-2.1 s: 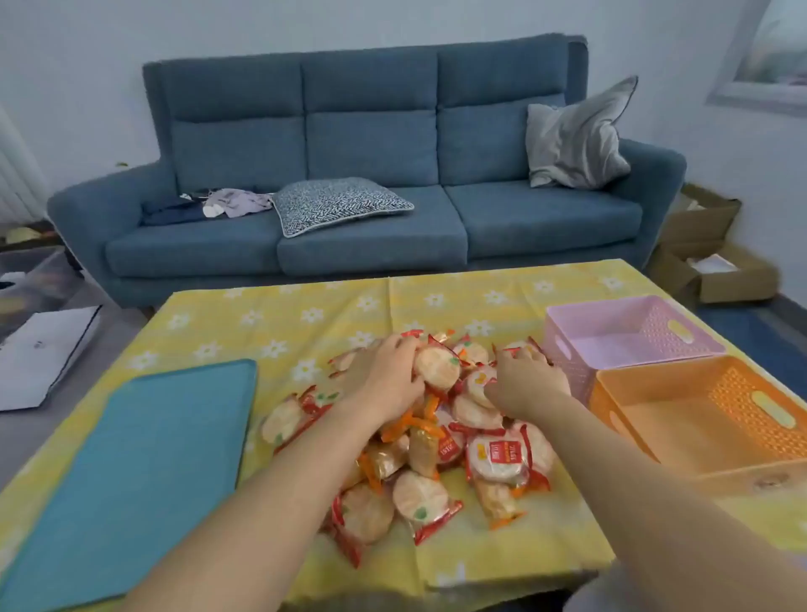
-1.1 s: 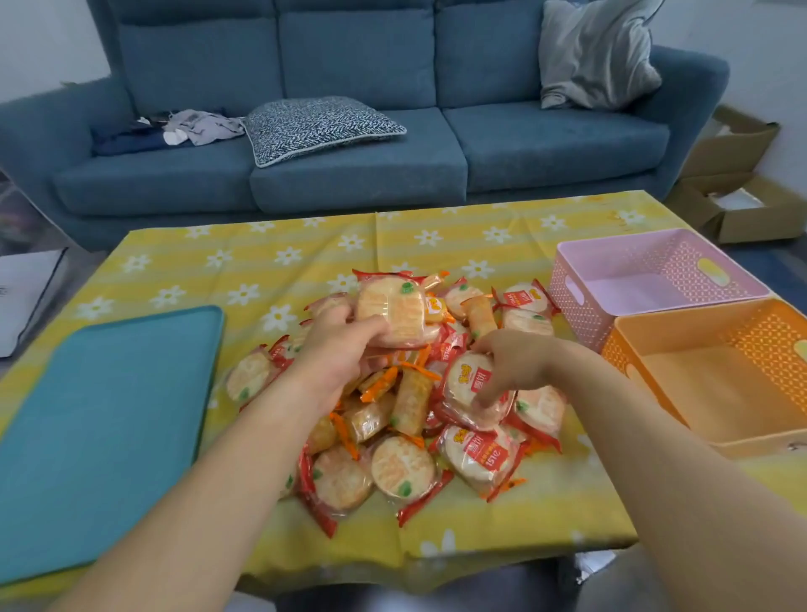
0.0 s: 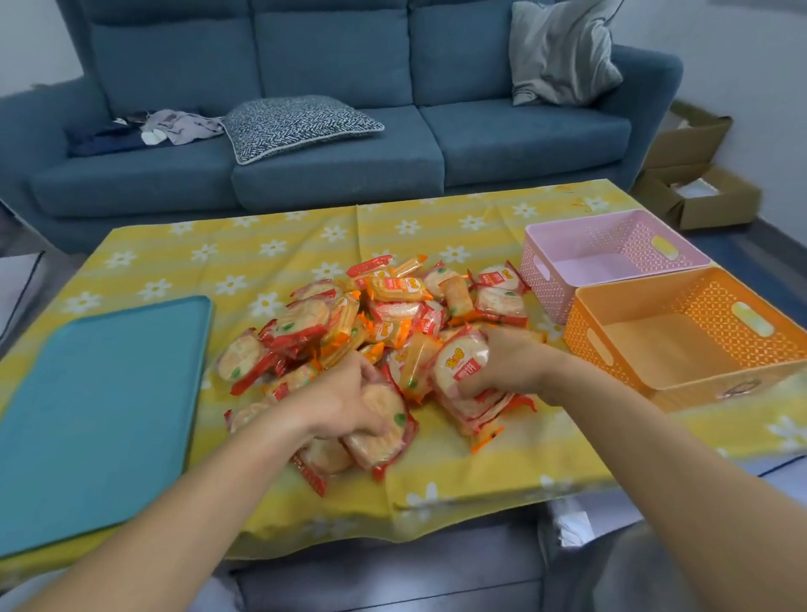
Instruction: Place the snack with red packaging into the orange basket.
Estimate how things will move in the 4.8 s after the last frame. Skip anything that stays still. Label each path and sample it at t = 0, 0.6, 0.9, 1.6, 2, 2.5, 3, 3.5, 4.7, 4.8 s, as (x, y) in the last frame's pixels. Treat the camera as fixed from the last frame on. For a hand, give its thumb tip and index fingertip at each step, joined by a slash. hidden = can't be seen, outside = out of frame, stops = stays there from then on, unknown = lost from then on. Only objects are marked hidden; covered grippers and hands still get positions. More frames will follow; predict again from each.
orange plastic basket: (681, 338) (681, 338) (681, 338) (636, 378) stops
bunch of red-wrapped round rice crackers: (378, 423) (640, 286) (639, 347) (585, 329) (572, 306) (566, 325) (560, 343) (566, 352) (581, 358) (582, 358)
handful of red-wrapped round rice crackers: (467, 372) (686, 325) (674, 340) (641, 373) (600, 369) (650, 369) (686, 364) (634, 376) (655, 379) (656, 385)
left hand: (389, 429)/(374, 377) (682, 288)/(620, 275) (645, 356)/(624, 338) (601, 342)/(585, 293) (576, 310)/(581, 263) (580, 346)/(561, 303) (568, 361)/(555, 289) (572, 352)/(573, 315) (593, 352)/(599, 347) (592, 351)/(597, 346)
right hand: (448, 394)/(472, 342) (692, 306)/(692, 301) (681, 315)/(673, 315) (607, 337)/(592, 331) (602, 360)/(601, 338) (629, 331)/(610, 322) (580, 328)/(559, 316) (621, 364)/(613, 327) (659, 384)/(630, 340) (655, 386)/(636, 345)

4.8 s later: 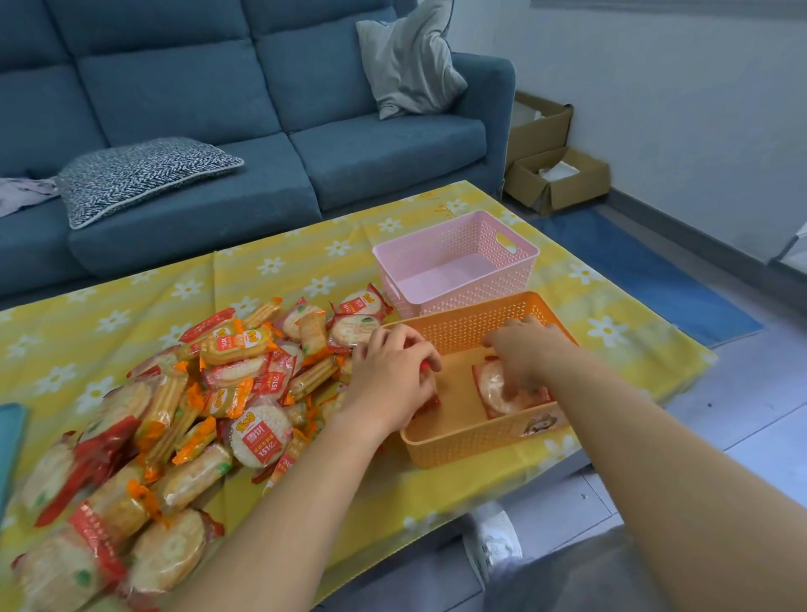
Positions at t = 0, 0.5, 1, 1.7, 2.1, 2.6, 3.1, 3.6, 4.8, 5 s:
bunch of red-wrapped round rice crackers: (429, 379) (426, 367) (437, 371) (438, 371) (442, 365) (417, 374) stops
handful of red-wrapped round rice crackers: (507, 385) (493, 379) (526, 383) (475, 370) (456, 368) (441, 362) (441, 362) (441, 362) hidden hidden
stack of red-edged round cracker packets: (168, 553) (168, 553) (168, 553) (168, 553) (168, 553) (168, 553) (157, 559) (142, 553) outside outside
red-labelled white rice cracker packet: (258, 435) (258, 435) (258, 435) (258, 435) (258, 435) (258, 435) (255, 437) (213, 390) hidden hidden
left hand: (435, 370)/(439, 364) (439, 371)/(436, 331) (449, 372)/(441, 340) (446, 371)/(436, 336) (455, 374)/(438, 340) (375, 371)/(369, 347) (159, 549)/(161, 536) (171, 545)/(144, 486) outside outside
right hand: (506, 387)/(488, 347) (459, 350)/(467, 348) (499, 338)/(489, 338) (488, 345)/(472, 348) (466, 361)/(460, 366) (429, 324)/(413, 314) (252, 435)/(282, 371) (217, 369)/(210, 362) (22, 392)/(37, 359) (98, 437)/(134, 385)

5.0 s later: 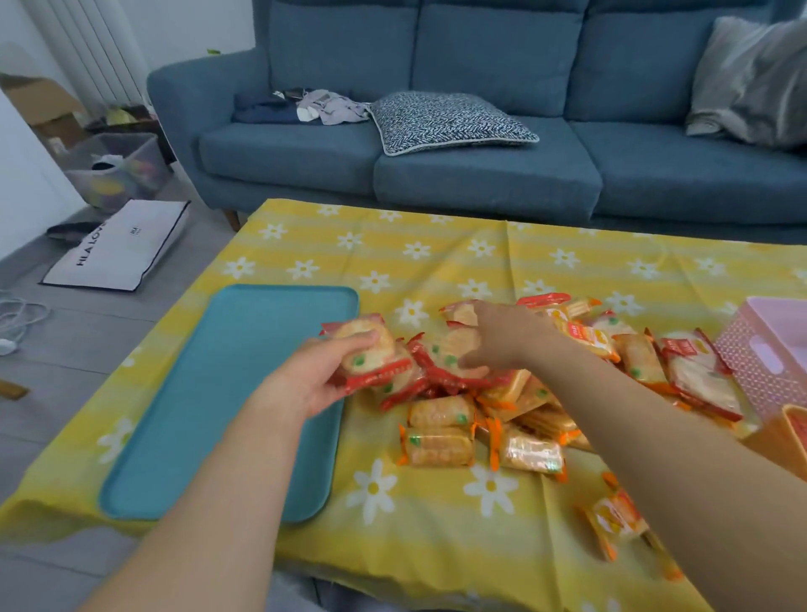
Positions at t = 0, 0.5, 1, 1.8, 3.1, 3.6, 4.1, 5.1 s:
stack of red-edged round cracker packets: (368, 351) (383, 350) (400, 336) outside outside outside stops
pair of red-edged round cracker packets: (460, 353) (449, 344) (451, 331) outside outside outside outside outside
left hand: (386, 340)/(378, 326) (404, 345)/(392, 339) (403, 321)/(405, 316) outside outside outside outside outside
right hand: (458, 365)/(482, 330) (444, 351)/(465, 334) (426, 321)/(437, 327) outside outside outside outside outside

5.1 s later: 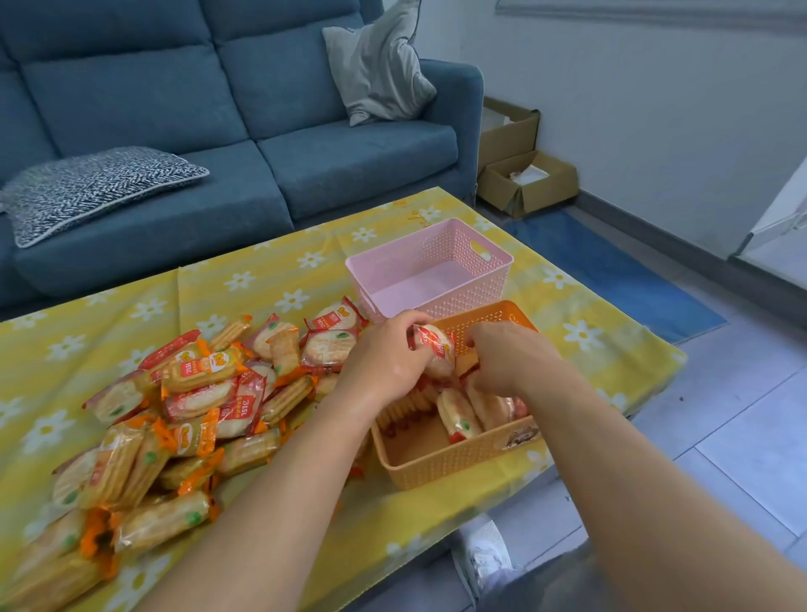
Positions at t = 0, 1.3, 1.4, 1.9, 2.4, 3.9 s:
stack of red-edged round cracker packets: (467, 410) (446, 355) (450, 352) (465, 360) (464, 355) (479, 352)
left hand: (424, 343)/(433, 317) (450, 333)/(439, 316) (455, 333)/(440, 316) (466, 342)/(461, 333) (445, 345)/(457, 340) (460, 343)/(449, 344)
right hand: (481, 371)/(470, 348) (486, 369)/(486, 338) (483, 366)/(484, 335) (506, 345)/(487, 333) (500, 354)/(478, 359) (499, 325)/(511, 326)

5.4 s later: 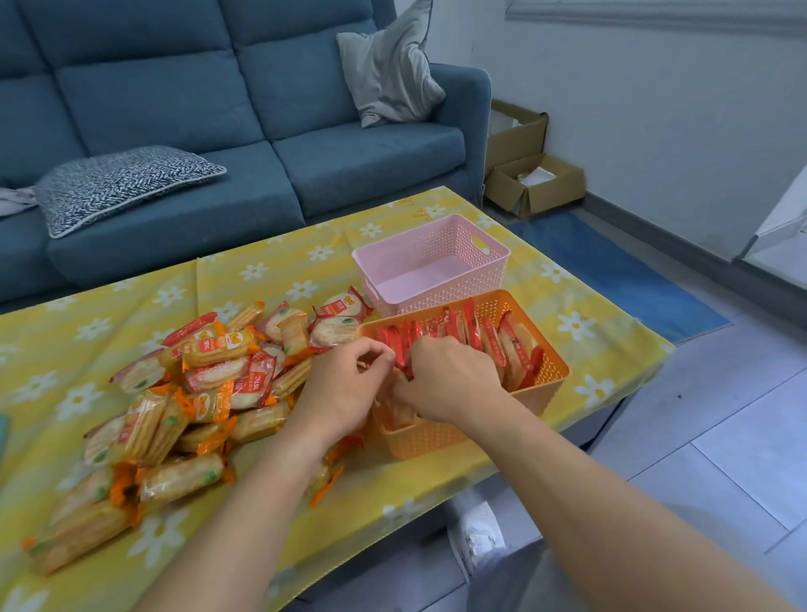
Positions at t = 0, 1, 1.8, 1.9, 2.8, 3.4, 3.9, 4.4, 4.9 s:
stack of red-edged round cracker packets: (451, 331) (451, 331) (451, 331) (451, 331) (451, 331) (451, 331) (418, 361) (428, 355) (446, 345)
left hand: (391, 352)/(397, 362) (389, 368)/(389, 365) (393, 378)/(409, 394) (391, 375)/(410, 392) (431, 371)/(435, 374) (432, 377)/(436, 373) (447, 393)/(435, 341) (428, 380)/(436, 368) (427, 338)/(453, 329)
right hand: (395, 373)/(415, 371) (482, 290)/(470, 282) (478, 343)/(495, 338) (489, 356)/(505, 356) (479, 349)/(470, 356) (519, 325)/(517, 321) (460, 350)/(453, 348) (438, 372)/(447, 393) (434, 386)/(457, 391)

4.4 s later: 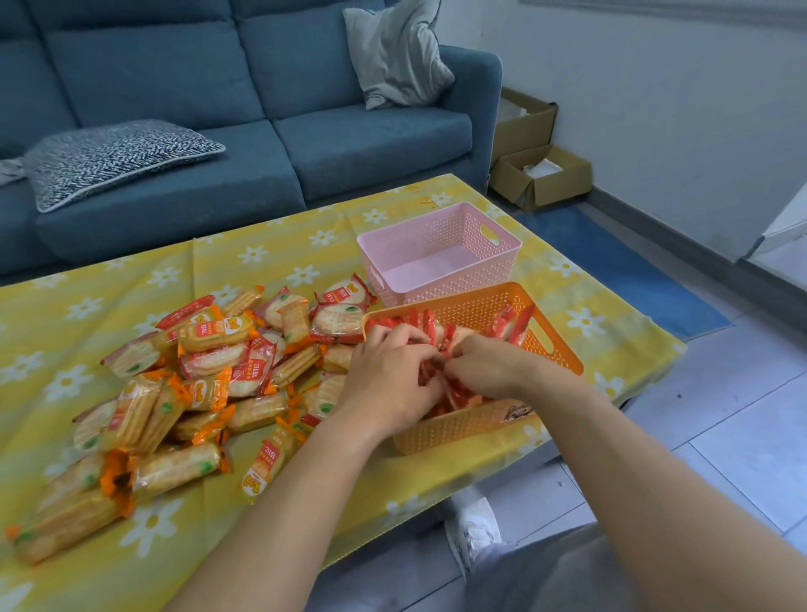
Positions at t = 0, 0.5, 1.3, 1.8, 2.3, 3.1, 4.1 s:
stack of red-edged round cracker packets: (441, 347) (457, 338) (448, 352) (457, 332) stops
bunch of red-labelled rice cracker packets: hidden hidden hidden hidden hidden (144, 330) (91, 368)
red-edged round cracker packet: (324, 397) (324, 397) (324, 397) (324, 397) (306, 396) (316, 317) (201, 369)
left hand: (438, 372)/(445, 360) (436, 329)/(462, 321) (410, 348)/(393, 319) (242, 415)/(252, 412) (281, 456)/(275, 417) (151, 324)/(153, 329) (101, 364)/(106, 366)
right hand: (448, 365)/(457, 386) (444, 379)/(467, 385) (466, 344)/(468, 365) (326, 351)/(311, 339) (312, 386)/(320, 377) (334, 343)/(330, 314) (183, 366)/(231, 363)

